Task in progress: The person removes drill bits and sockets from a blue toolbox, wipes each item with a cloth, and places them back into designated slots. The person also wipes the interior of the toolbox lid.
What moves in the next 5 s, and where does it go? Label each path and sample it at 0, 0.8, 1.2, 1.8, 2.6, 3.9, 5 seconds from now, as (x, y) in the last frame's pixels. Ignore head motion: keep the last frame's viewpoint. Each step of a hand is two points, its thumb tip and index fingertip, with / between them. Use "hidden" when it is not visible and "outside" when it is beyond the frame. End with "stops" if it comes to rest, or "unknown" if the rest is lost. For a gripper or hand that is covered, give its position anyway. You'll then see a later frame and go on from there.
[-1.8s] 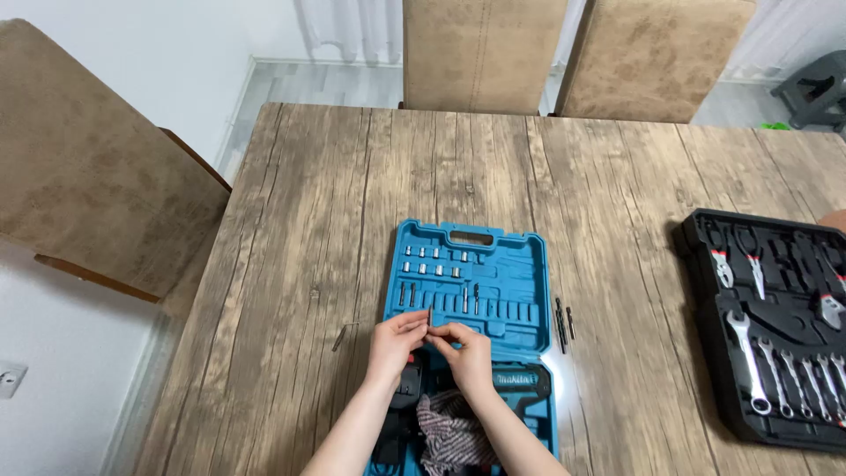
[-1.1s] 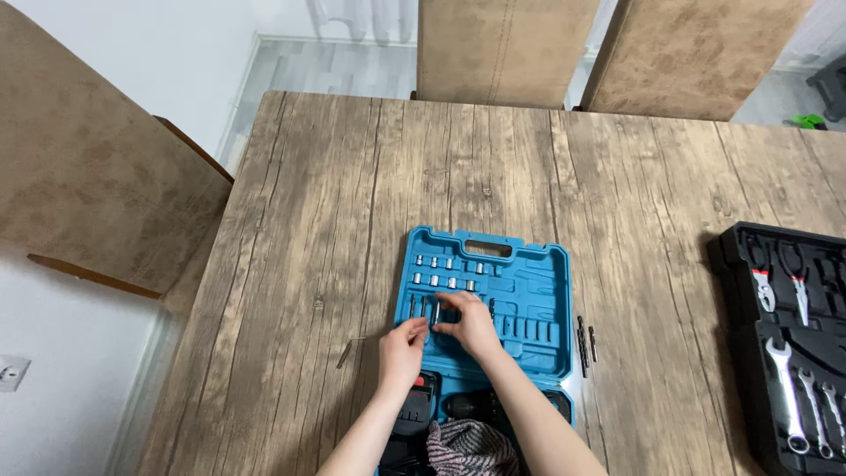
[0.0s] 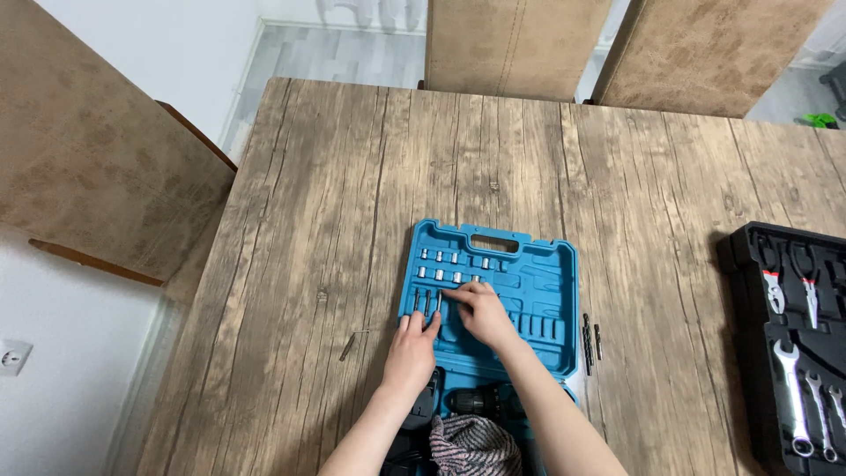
left hand: (421, 341)/(436, 313) (426, 340)/(438, 316) (431, 337)/(439, 314) (434, 332)/(439, 313) (441, 315)/(403, 287) (437, 314)/(402, 291) (374, 317)/(367, 307)
right hand: (463, 305)/(444, 292) (473, 309)/(441, 295) (474, 312)/(441, 293) (460, 307)/(441, 290) (441, 297)/(446, 292) (439, 296)/(446, 295) (431, 317)/(425, 308)

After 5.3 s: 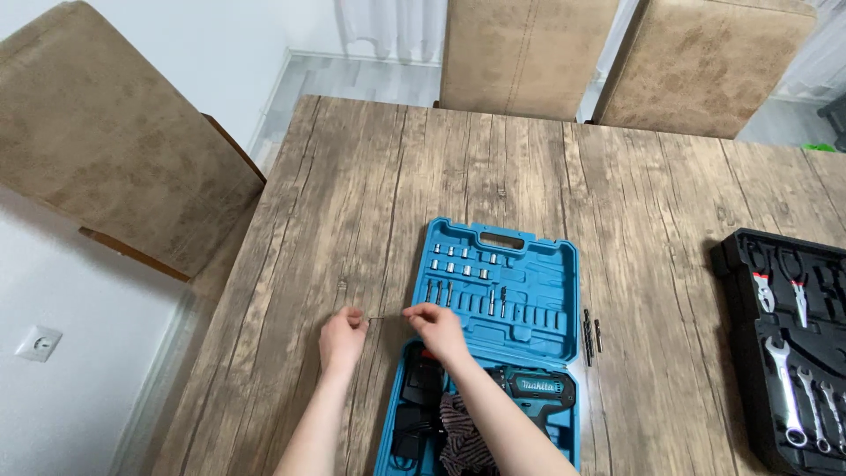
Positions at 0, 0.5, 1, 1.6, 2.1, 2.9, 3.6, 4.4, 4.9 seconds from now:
short dark screwdriver bit: hidden (365, 329) (388, 320) (431, 330) (472, 354) (489, 359) (504, 364) hidden hidden
striped cloth: (464, 436) (464, 436) (464, 436) (467, 417) (498, 364) (494, 374) (497, 377) (475, 407) (475, 402)
left hand: (366, 324)/(361, 318) (359, 339)/(358, 339) (387, 328)/(386, 328) (429, 340)/(429, 330) (466, 358)/(469, 342) (488, 378)/(490, 379) (496, 374)/(492, 374) (500, 376)/(502, 362) (493, 369)/(487, 366)
right hand: (411, 317)/(404, 311) (378, 371)/(361, 340) (405, 343)/(397, 328) (471, 402)/(482, 398) (539, 375)/(525, 340) (495, 368)/(486, 346) (504, 365)/(495, 350) (497, 361)/(481, 365) (502, 361)/(480, 354)

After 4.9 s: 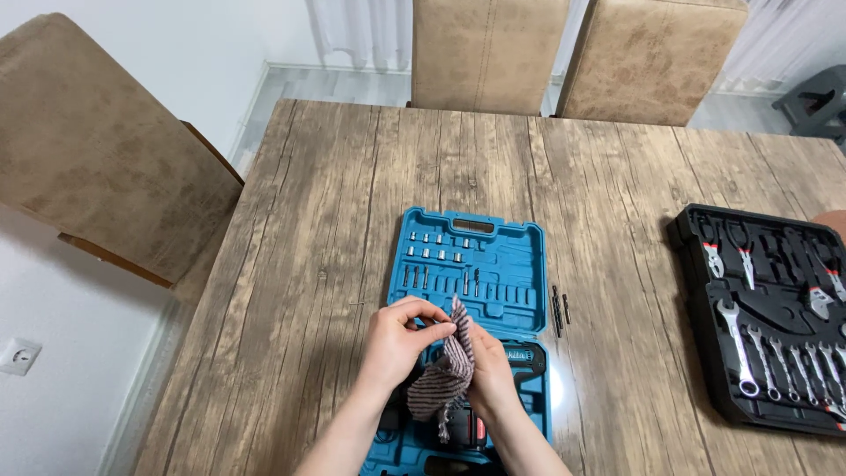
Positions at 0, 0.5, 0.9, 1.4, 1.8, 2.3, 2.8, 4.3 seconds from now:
short dark screwdriver bit: hidden hidden hidden hidden hidden (439, 311) (431, 314) (436, 271)
striped cloth: (446, 369) (443, 365) (457, 355) (450, 369) (453, 369) (432, 381) (434, 397) (447, 380)
left hand: (453, 326)/(447, 324) (445, 319)/(438, 321) (468, 337)/(461, 340) (458, 329)/(447, 332) (468, 337)/(455, 341) (433, 304)/(427, 301) (425, 299)/(425, 289) (418, 314)/(426, 292)
right hand: (465, 323)/(446, 320) (463, 323)/(452, 337) (477, 319)/(461, 327) (473, 323)/(474, 347) (471, 320)/(471, 344) (420, 377)/(425, 385) (421, 387)/(426, 384) (442, 267)/(442, 266)

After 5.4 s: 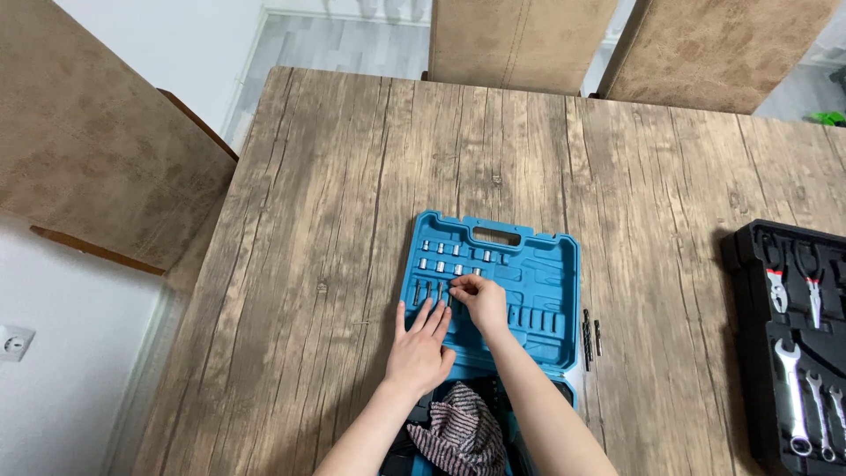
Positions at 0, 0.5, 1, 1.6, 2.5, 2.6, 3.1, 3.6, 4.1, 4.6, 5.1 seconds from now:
long black drill bit: (586, 345) (586, 345) (586, 345) (586, 345) (586, 345) (586, 345) (586, 345) (586, 345) (568, 333) (592, 334) (538, 332)
left hand: (452, 346)/(449, 309) (454, 346)/(449, 310) (455, 346)/(449, 312) (456, 345)/(448, 309) (450, 348)/(446, 331) (448, 353)/(445, 335) (492, 367)/(494, 351) (588, 375)/(588, 359) (580, 361)/(574, 355) (589, 353)/(587, 344) (543, 347)/(534, 340)
right hand: (451, 289)/(452, 286) (450, 289)/(458, 289) (451, 289)/(459, 290) (450, 290)/(457, 290) (462, 335)/(464, 324) (466, 339)/(469, 327) (512, 342)/(513, 334) (582, 355)/(580, 347) (583, 363)/(578, 351) (587, 358)/(590, 347) (538, 376)/(545, 361)

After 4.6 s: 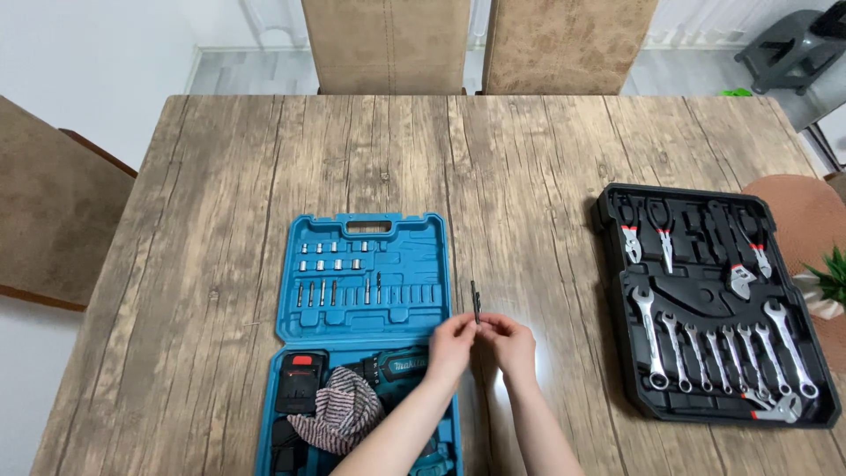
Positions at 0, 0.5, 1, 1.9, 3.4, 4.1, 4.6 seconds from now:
striped cloth: (338, 411) (338, 411) (349, 425) (382, 352) (408, 341) (380, 344) (397, 342)
long black drill bit: (476, 304) (408, 307) (351, 320) hidden hidden (376, 326) (388, 321)
left hand: (473, 322)/(474, 315) (414, 318)/(410, 314) (356, 340)/(359, 336) (367, 371)/(373, 365) (376, 372)/(381, 366) (368, 363)/(374, 359) (391, 382)/(386, 356)
right hand: (474, 328)/(478, 317) (411, 346)/(419, 332) (352, 441)/(357, 437) (385, 345)/(381, 331) (422, 324)/(421, 300) (384, 336)/(381, 313) (399, 324)/(396, 313)

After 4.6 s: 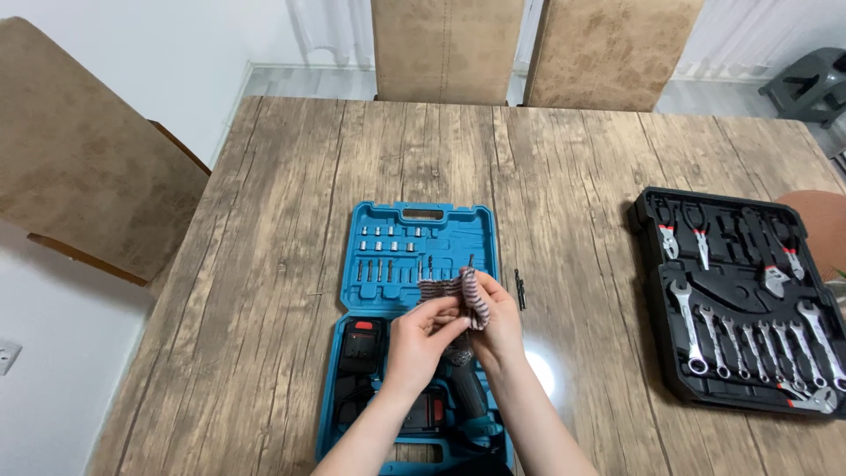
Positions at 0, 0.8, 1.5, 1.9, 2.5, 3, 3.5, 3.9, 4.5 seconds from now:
striped cloth: (463, 300) (450, 325) (437, 335) (440, 334) (444, 348) (442, 334) (427, 342) (433, 352) (431, 365)
long black drill bit: (469, 268) (449, 279) (439, 278) (440, 276) (443, 281) (437, 273) (425, 285) (424, 291) (434, 291)
left hand: (468, 322)/(464, 301) (453, 277)/(458, 268) (442, 265)/(444, 260) (438, 259)/(439, 252) (435, 257)/(440, 254) (430, 258)/(428, 252) (428, 265)/(420, 267) (419, 265)/(413, 267) (432, 269)/(426, 256)
right hand: (469, 281)/(464, 273) (455, 291)/(449, 295) (439, 305)/(434, 302) (445, 300)/(447, 305) (452, 302)/(448, 321) (456, 298)/(449, 312) (435, 321)/(426, 324) (415, 368)/(418, 357) (431, 332)/(436, 313)

